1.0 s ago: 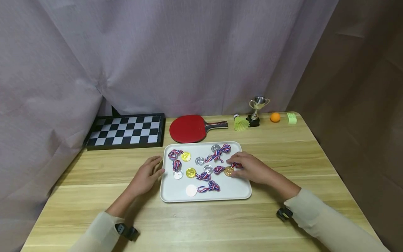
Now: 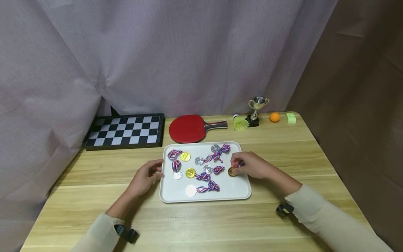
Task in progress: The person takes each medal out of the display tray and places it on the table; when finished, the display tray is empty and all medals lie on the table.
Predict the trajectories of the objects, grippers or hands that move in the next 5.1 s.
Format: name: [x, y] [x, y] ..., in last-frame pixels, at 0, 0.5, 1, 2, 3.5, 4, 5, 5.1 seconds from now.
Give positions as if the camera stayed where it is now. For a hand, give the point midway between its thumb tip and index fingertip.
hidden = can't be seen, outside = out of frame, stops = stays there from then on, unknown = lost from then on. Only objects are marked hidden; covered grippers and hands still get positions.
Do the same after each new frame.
bronze medal with striped ribbon: [232, 172] [249, 152] [250, 140] stops
silver medal with striped ribbon: [215, 148] [215, 148] [215, 148] [215, 148] [214, 149] [222, 142] [270, 133] [271, 135]
right hand: [239, 169] [252, 149] [255, 137] [251, 134] [222, 149] [230, 142] [274, 131] [275, 133]

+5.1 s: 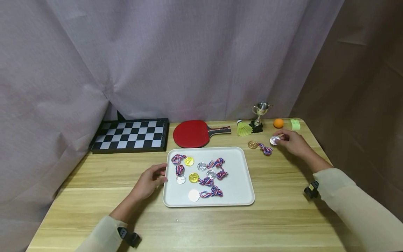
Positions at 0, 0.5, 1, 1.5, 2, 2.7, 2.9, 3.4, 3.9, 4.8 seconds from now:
silver medal with striped ribbon: [194, 195] [194, 195] [194, 195] [194, 195] [194, 195] [194, 195] [194, 195] [195, 196] [194, 197] [208, 180]
right hand: [279, 138] [279, 141] [279, 139] [279, 136] [247, 149] [200, 188] [199, 191] [201, 194] [201, 194] [214, 177]

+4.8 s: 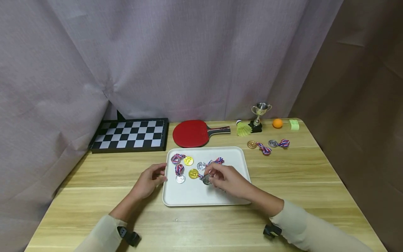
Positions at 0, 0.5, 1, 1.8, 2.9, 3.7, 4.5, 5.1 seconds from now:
silver medal with striped ribbon: [207, 180] [246, 160] [291, 142] [294, 144] stops
right hand: [214, 177] [252, 157] [296, 140] [300, 140] [287, 137] [226, 167] [218, 172] [221, 171]

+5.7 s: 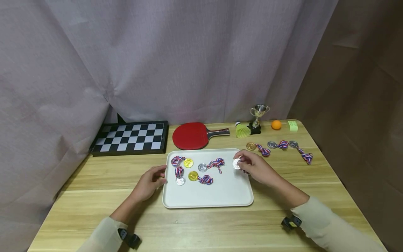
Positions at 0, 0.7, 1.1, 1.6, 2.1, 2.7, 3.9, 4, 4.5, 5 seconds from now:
silver medal with striped ribbon: [237, 164] [256, 166] stops
silver medal with striped ribbon: [203, 167] [203, 167] [203, 167] [203, 167] [203, 167] [203, 167] [203, 166] [204, 165] [223, 158] [268, 156]
right hand: [242, 161] [261, 163] [261, 163] [261, 163] [250, 157] [215, 160] [210, 164] [210, 163] [229, 156] [273, 153]

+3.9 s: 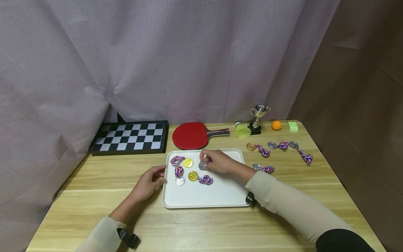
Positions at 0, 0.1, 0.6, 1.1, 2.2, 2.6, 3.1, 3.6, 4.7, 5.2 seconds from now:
silver medal with striped ribbon: [203, 166] [204, 165] [224, 158] [268, 156] [279, 162] stops
right hand: [210, 164] [210, 163] [230, 157] [273, 154] [283, 159] [283, 154] [251, 153] [213, 168] [201, 176] [206, 172]

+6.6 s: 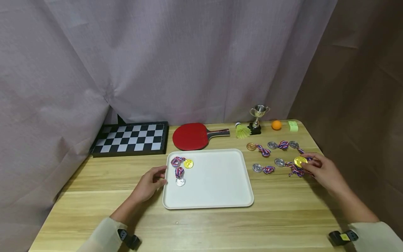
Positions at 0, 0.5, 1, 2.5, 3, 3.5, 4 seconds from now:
gold medal with striped ribbon: [188, 164] [188, 164] [188, 164] [188, 164] [188, 164] [189, 162] [195, 156]
right hand: [305, 158] [312, 161] [313, 160] [218, 161] [197, 162] [196, 162] [203, 156]

